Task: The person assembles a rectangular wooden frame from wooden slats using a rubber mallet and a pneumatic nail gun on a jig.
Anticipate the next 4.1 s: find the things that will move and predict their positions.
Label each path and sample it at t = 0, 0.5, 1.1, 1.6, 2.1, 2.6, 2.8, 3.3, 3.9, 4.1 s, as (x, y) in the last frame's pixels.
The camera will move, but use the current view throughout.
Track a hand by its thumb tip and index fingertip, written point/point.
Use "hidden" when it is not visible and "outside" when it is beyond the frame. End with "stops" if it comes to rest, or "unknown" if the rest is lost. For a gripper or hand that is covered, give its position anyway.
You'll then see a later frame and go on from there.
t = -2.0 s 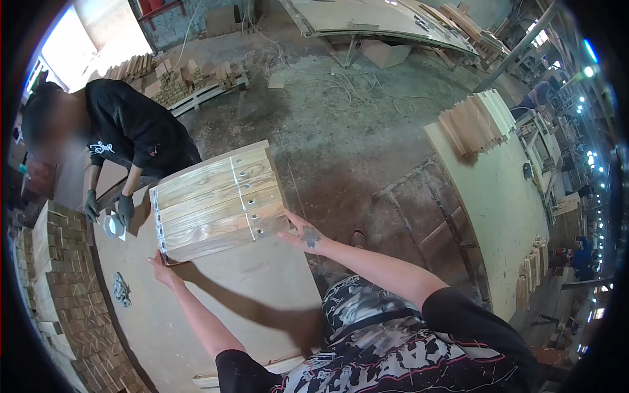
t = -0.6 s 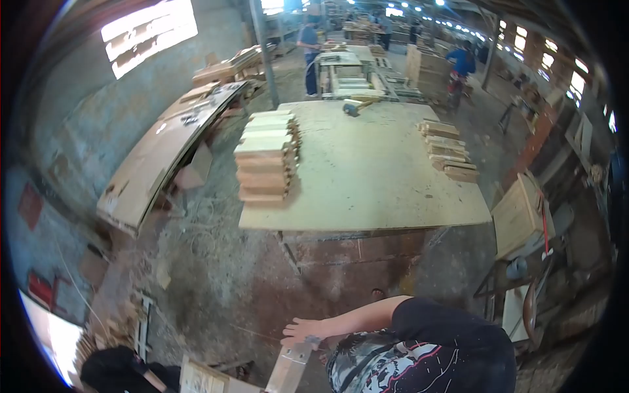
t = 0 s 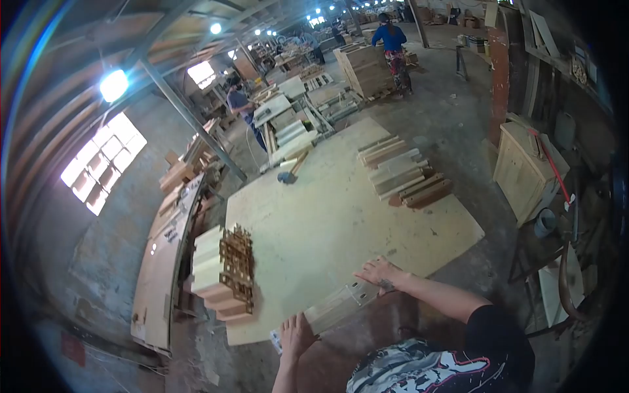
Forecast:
long wooden slat with mortises: (329, 309) (335, 269) (303, 271) (289, 269) (310, 248) (306, 253) (304, 252) (306, 250) (310, 246) (308, 245)
short wide wooden rail with tenons: (208, 280) (208, 280) (209, 284) (210, 285) (219, 298) (223, 286) (220, 278) (244, 263) (262, 255) (258, 258)
left hand: (316, 333)/(301, 314) (326, 294)/(317, 273) (203, 276)/(204, 285) (210, 278)/(211, 281) (214, 294)/(219, 292) (228, 282)/(221, 288) (232, 272)/(214, 282) (256, 262)/(246, 263) (270, 257)/(258, 255) (258, 257)/(262, 255)
right hand: (381, 295)/(356, 274) (390, 275)/(374, 243) (391, 271)/(372, 243) (378, 270)/(365, 240) (371, 230)/(379, 223) (367, 247)/(362, 232) (371, 247)/(368, 231) (372, 248)/(369, 232) (373, 247)/(369, 232) (369, 248)/(366, 227)

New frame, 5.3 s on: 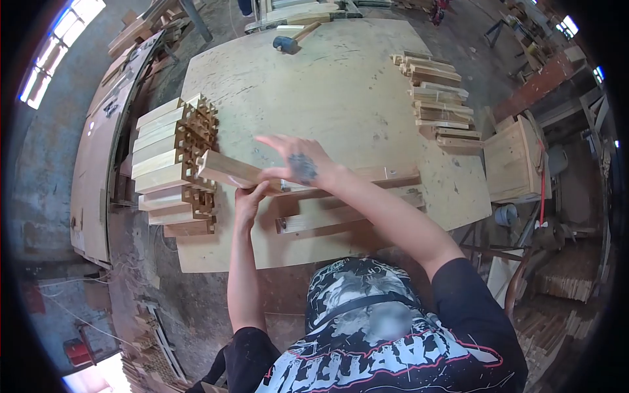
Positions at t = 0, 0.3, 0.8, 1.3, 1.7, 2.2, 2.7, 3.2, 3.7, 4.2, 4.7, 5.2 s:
long wooden slat with mortises: (362, 176) (362, 175) (349, 181) (340, 186) stops
short wide wooden rail with tenons: (234, 172) (238, 175) (267, 172) (259, 173) (272, 172) (276, 170) (288, 175) stops
short narrow wooden rail with holes: hidden hidden hidden hidden hidden hidden (468, 133) (468, 133) (478, 170) (454, 165) (396, 157) (423, 163)
left hand: (266, 182)/(263, 177) (261, 179)/(259, 177) (289, 186)/(282, 182) (261, 185)/(259, 176) (291, 152)/(280, 157) (287, 142)/(281, 142) (282, 133)/(276, 133) (378, 190)/(377, 186) (442, 191)/(455, 165) (419, 179)/(408, 170) (387, 169)/(378, 166) (395, 177)/(392, 165)
right hand: (264, 177)/(264, 138) (330, 204)/(332, 171) unknown

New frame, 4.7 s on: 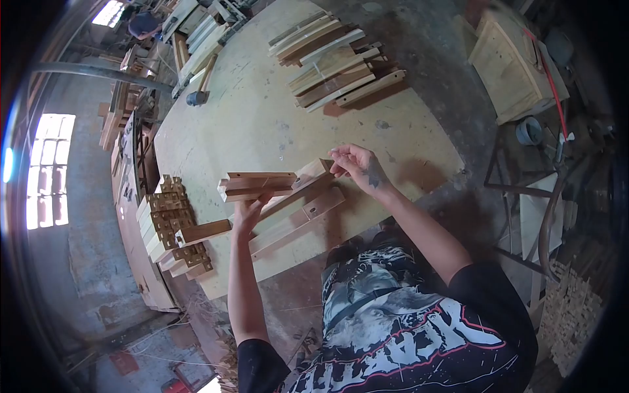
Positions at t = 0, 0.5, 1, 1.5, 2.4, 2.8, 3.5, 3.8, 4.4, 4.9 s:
long wooden slat with mortises: (297, 221) (297, 221) (297, 221) (297, 221) (232, 223) (219, 193) (221, 203) (198, 221) (167, 246) (168, 244)
short wide wooden rail with tenons: (204, 232) (204, 232) (204, 232) (204, 232) (204, 232) (204, 232) (204, 232) (202, 238) (196, 252) (190, 247)
short narrow wooden rail with holes: (258, 186) (270, 187) (263, 188) (278, 181) (278, 181) (263, 183) (276, 185) stops
left hand: (268, 193)/(266, 191) (277, 197)/(273, 186) (224, 158)/(233, 154) (270, 147)/(268, 156) (219, 225)/(234, 235) (212, 174)/(211, 200) (235, 207)/(231, 175) (236, 209)/(222, 178) (191, 241)/(174, 238) (193, 239)/(177, 234)
right hand: (336, 153)/(333, 158) (290, 180)/(288, 162) (286, 190)/(286, 178) (293, 190)/(293, 177) (309, 185)/(300, 156) (268, 185)/(273, 173) (285, 178)/(283, 174) (320, 158)/(319, 151) (177, 254)/(156, 241) (177, 247)/(159, 234)

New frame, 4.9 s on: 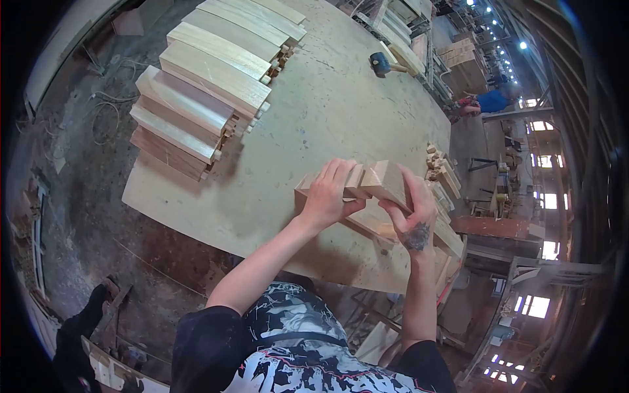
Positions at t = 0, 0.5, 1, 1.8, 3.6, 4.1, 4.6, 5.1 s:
long wooden slat with mortises: (369, 224) (369, 224) (369, 224) (393, 135) (375, 73) stops
long wooden slat with mortises: (418, 211) (413, 211) (410, 211) (368, 201) (368, 120) stops
short wide wooden rail with tenons: (329, 187) (329, 186) (328, 185) (322, 137) (339, 67) stops
short narrow wooden rail with holes: (404, 236) (404, 236) (404, 236) (400, 176) (402, 114) stops
right hand: (380, 201)/(402, 166) (456, 186)/(464, 154) (523, 208)/(535, 169) (381, 275)/(394, 271) unknown

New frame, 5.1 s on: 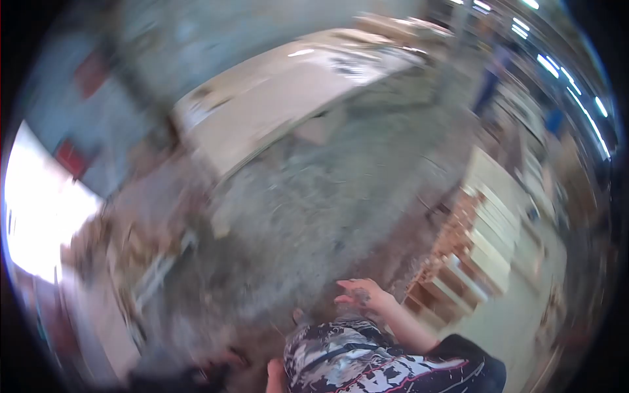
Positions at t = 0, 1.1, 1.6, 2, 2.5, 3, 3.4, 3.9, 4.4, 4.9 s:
long wooden slat with mortises: (527, 230) (527, 230) (527, 230) (531, 230) (522, 218) (521, 216) (527, 213) (546, 212) (522, 195) (509, 204)
long wooden slat with mortises: (526, 275) (526, 275) (526, 275) (524, 272) (514, 254) (514, 245) (519, 236) (532, 210) (530, 206) (524, 221)
short wide wooden rail with tenons: (512, 235) (512, 235) (512, 235) (512, 233) (502, 211) (503, 202) (511, 194) (531, 176) (525, 172) (517, 182)
short narrow wooden rail with holes: (540, 262) (540, 262) (540, 262) (539, 259) (531, 247) (531, 241) (537, 235) (549, 222) (538, 214) (525, 223)
left hand: (284, 357)/(281, 359) (326, 159)/(322, 161) (393, 113)/(391, 115) (432, 120)/(430, 122) (465, 111)/(464, 113) (494, 133)/(493, 135) (516, 154)/(514, 155) (527, 170)/(517, 167) (527, 177)/(518, 170) (525, 181)/(514, 178)
right hand: (339, 300)/(342, 283) (438, 122)/(448, 128) (489, 151)/(495, 163) (520, 204)/(524, 215) (513, 189)/(511, 198) (506, 177)/(513, 195) (515, 176)/(520, 187) (539, 165)/(536, 175) (533, 144)/(532, 168) (521, 167)/(511, 175)

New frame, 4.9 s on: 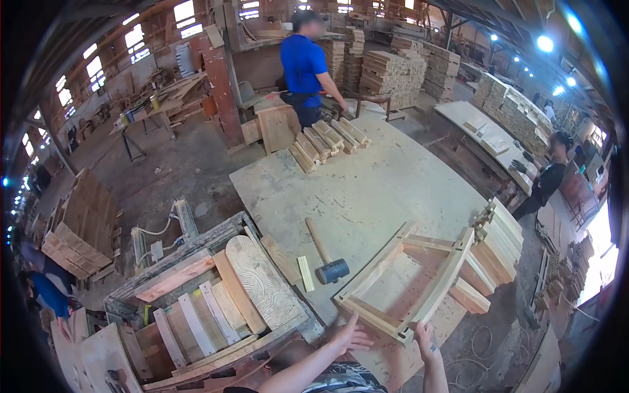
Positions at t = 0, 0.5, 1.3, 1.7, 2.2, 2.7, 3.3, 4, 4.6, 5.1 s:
long wooden slat with mortises: (441, 280) (444, 296) (244, 343) (198, 357) (214, 351) stops
long wooden slat with mortises: (374, 261) (372, 266) (168, 276) (156, 301) (175, 297) stops
short wide wooden rail with tenons: (374, 317) (365, 324) (158, 355) (139, 347) (156, 336) stops
short narrow wooden rail with holes: (430, 247) (438, 254) (224, 287) (196, 314) (215, 311) stops
rubber mallet with wooden handle: (328, 264) (328, 264) (328, 264) (328, 264) (328, 264) (328, 264) (328, 264) (337, 263) (198, 331) (180, 288)
left hand: (357, 313)/(363, 329) (361, 315)/(363, 319) (157, 348)/(159, 347) (146, 342)/(145, 342) (164, 333)/(162, 335) outside outside (219, 377)/(221, 378) (196, 343)/(196, 347) (160, 290)/(162, 286)
right hand: (423, 319)/(414, 320) (442, 298)/(435, 295) (250, 340)/(253, 332) (197, 352)/(210, 361) (203, 354)/(210, 342) (350, 335)/(350, 336) (327, 332)/(327, 335) (322, 272)/(348, 255) (220, 326)/(227, 306) (239, 324)/(244, 317)

